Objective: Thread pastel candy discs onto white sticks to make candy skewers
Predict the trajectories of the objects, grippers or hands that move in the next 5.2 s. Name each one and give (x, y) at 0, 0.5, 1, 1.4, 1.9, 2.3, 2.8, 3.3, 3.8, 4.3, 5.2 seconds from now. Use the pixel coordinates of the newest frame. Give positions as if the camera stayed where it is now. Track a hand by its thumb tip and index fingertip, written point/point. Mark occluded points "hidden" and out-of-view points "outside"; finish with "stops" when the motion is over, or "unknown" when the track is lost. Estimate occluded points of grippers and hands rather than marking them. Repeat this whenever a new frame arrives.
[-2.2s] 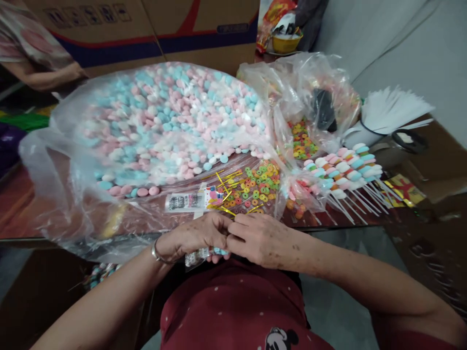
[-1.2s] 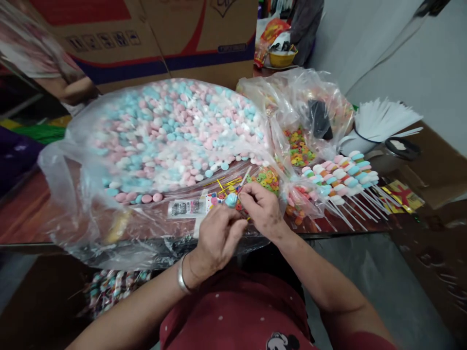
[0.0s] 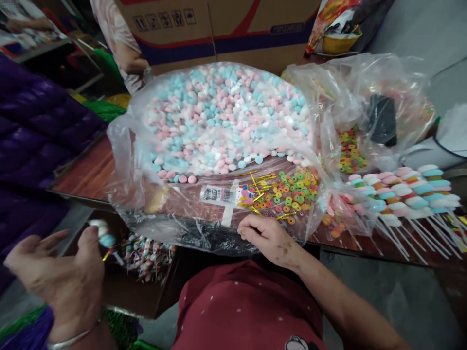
candy skewer with green rings: hidden hidden hidden hidden hidden hidden (401, 212) (367, 199) (301, 215) (293, 220) (293, 217)
clear printed candy wrapper: hidden hidden (229, 195) (254, 219) (262, 229) (267, 231) (267, 231) (254, 220) (247, 224) (245, 223) (242, 223)
left hand: (99, 226)/(67, 224) (229, 194)/(221, 194) (227, 191)/(224, 198) (261, 224)/(259, 212) (267, 224)/(257, 234) (267, 228)/(262, 235) (264, 229)/(263, 234) (253, 221)/(251, 225) (251, 224)/(247, 229) (247, 223)/(245, 227) (245, 222)/(239, 228)
right hand: (240, 229)/(239, 239) (240, 243)/(239, 253) (254, 219)/(253, 217) (266, 217)/(263, 223) (273, 217)/(279, 231) (279, 219)/(289, 237) (394, 226)/(388, 222) (400, 228)/(391, 220) (354, 228)/(338, 221) (345, 229)/(330, 222) (342, 228)/(329, 221)

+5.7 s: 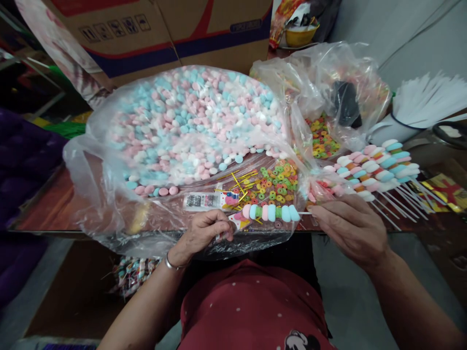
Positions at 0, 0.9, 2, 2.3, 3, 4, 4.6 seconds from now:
candy skewer with green rings: (271, 213) (267, 222) (256, 230) (262, 236) (265, 231) (252, 247) (247, 258)
clear printed candy wrapper: (228, 227) (234, 230) (236, 239) (246, 249) (245, 245) (235, 262) (232, 275)
left hand: (231, 223)/(225, 232) (236, 226)/(229, 235) (254, 248)/(250, 242) (264, 265)/(254, 253) (265, 253)/(257, 235) (247, 276)/(242, 262) (257, 283)/(250, 266)
right hand: (318, 213)/(303, 212) (310, 215)/(300, 216) (294, 215)/(289, 219) (294, 212)/(296, 221) (295, 211)/(304, 223) (279, 220)/(285, 231) (271, 228)/(280, 236)

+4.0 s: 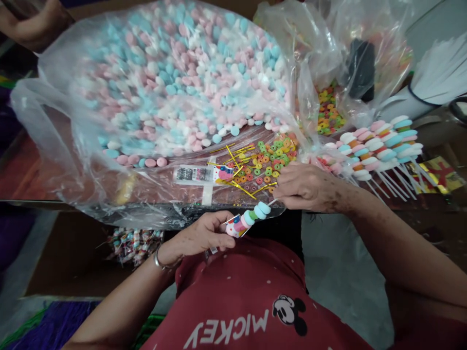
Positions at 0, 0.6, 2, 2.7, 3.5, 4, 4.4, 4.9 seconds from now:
candy skewer with green rings: (247, 220) (241, 230) (234, 227) (234, 234) (234, 212) (231, 223) (230, 234) (219, 244)
clear printed candy wrapper: (228, 233) (225, 245) (226, 235) (230, 239) (234, 212) (231, 225) (229, 236) (218, 245)
left hand: (240, 246)/(236, 234) (250, 252)/(243, 237) (243, 254)/(235, 239) (249, 213)/(247, 222) (234, 188)/(236, 202) (236, 196)/(233, 205) (239, 209)/(244, 217) (246, 218)/(237, 233)
right hand: (277, 194)/(281, 206) (267, 202)/(275, 211) (254, 205)/(262, 209) (252, 200)/(254, 204) (230, 209)/(239, 187) (237, 202)/(245, 199) (244, 207)/(241, 213) (250, 227)/(236, 216)

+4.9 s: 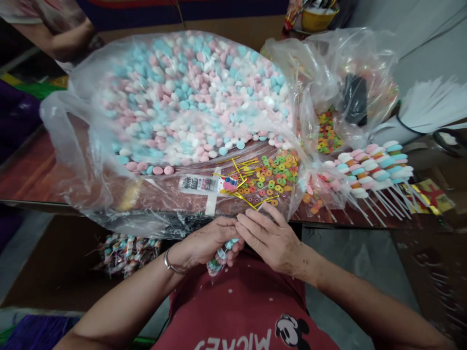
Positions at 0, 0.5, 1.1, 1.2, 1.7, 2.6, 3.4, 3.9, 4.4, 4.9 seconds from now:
candy skewer with green rings: (223, 256) (225, 245) (227, 233) (226, 233) (224, 231) (241, 221) (240, 224) (228, 234) (232, 215) (238, 186)
clear printed candy wrapper: (222, 257) (224, 247) (225, 236) (225, 235) (223, 234) (241, 223) (239, 226) (226, 236) (231, 216) (238, 186)
gold twist tie: hidden hidden hidden hidden (260, 192) (256, 194) (250, 196) hidden hidden (244, 172)
left hand: (250, 231)/(240, 245) (246, 242)/(246, 248) (239, 212)/(232, 220) (239, 212)/(232, 219) (236, 209)/(229, 215) (256, 198)/(245, 202) (257, 198)/(247, 200) (262, 236)/(261, 234) (248, 206)/(255, 207) (177, 153)/(225, 173)
right hand: (253, 240)/(240, 228) (250, 235)/(257, 246) (274, 197)/(274, 201) (272, 197)/(272, 201) (265, 195)/(267, 200) (266, 185)/(255, 186) (253, 204)/(250, 205) (252, 229)/(253, 228) (260, 200)/(259, 207) (250, 180)/(248, 191)

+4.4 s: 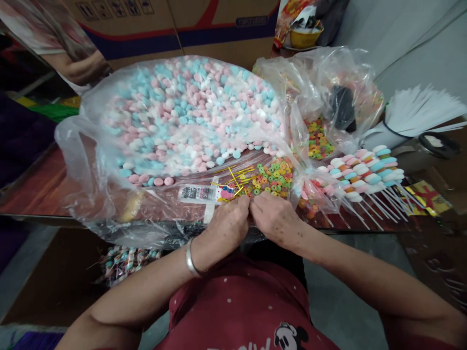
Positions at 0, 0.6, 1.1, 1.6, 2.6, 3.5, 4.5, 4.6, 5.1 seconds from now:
candy skewer with green rings: (226, 222) (229, 195) (119, 197) hidden hidden hidden hidden hidden hidden
clear printed candy wrapper: (225, 223) (229, 195) (120, 200) hidden hidden hidden hidden hidden hidden
gold twist tie: hidden (236, 181) (129, 211) hidden hidden hidden hidden hidden hidden
clear printed candy wrapper: hidden hidden hidden hidden (227, 195) (242, 214) (234, 210) (231, 212) (225, 215)
candy skewer with orange rings: hidden hidden hidden hidden hidden hidden (334, 174) (301, 190) (270, 206)
left hand: (243, 213)/(250, 214) (171, 167)/(217, 183) (143, 209)/(137, 218) (111, 224)/(105, 220) (225, 198)/(221, 203) (240, 213)/(236, 223) (235, 211)/(233, 219) (234, 212)/(231, 220) (223, 211)/(225, 218)
right hand: (254, 207)/(253, 214) (241, 188)/(239, 198) (195, 242)/(196, 249) (224, 221)/(221, 227) (237, 198)/(234, 194) (249, 205)/(262, 221) (366, 199)/(360, 193) (341, 204)/(334, 198) (311, 212)/(299, 207)

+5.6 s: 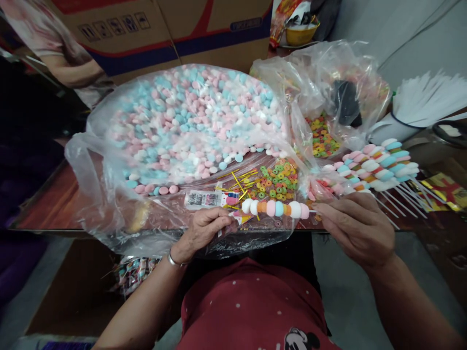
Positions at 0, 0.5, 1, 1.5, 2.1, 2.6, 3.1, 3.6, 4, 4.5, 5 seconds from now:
clear printed candy wrapper: (231, 223) (232, 221) (228, 204) (240, 205) (236, 200) (235, 203) (231, 201) (232, 215) stops
candy skewer with orange rings: (276, 208) (276, 213) (274, 214) (268, 214) (260, 207) (252, 209) (261, 206) (271, 201) (272, 204) (272, 205) (273, 208)
left hand: (232, 218)/(233, 228) (234, 218)/(233, 230) (229, 205)/(233, 208) (244, 206)/(242, 213) (238, 200)/(239, 206) (236, 204)/(240, 213) (228, 201)/(233, 204) (233, 213)/(233, 222) (233, 214)/(231, 224) stops
right hand: (320, 213)/(308, 211) (320, 215)/(307, 215) (314, 213)/(303, 211) (306, 215)/(297, 213) (291, 218)/(282, 215) (282, 218)/(275, 216) (297, 212)/(287, 210) (309, 205)/(298, 203) (312, 209)/(301, 205) (312, 210)/(301, 205) (311, 213)/(302, 212)

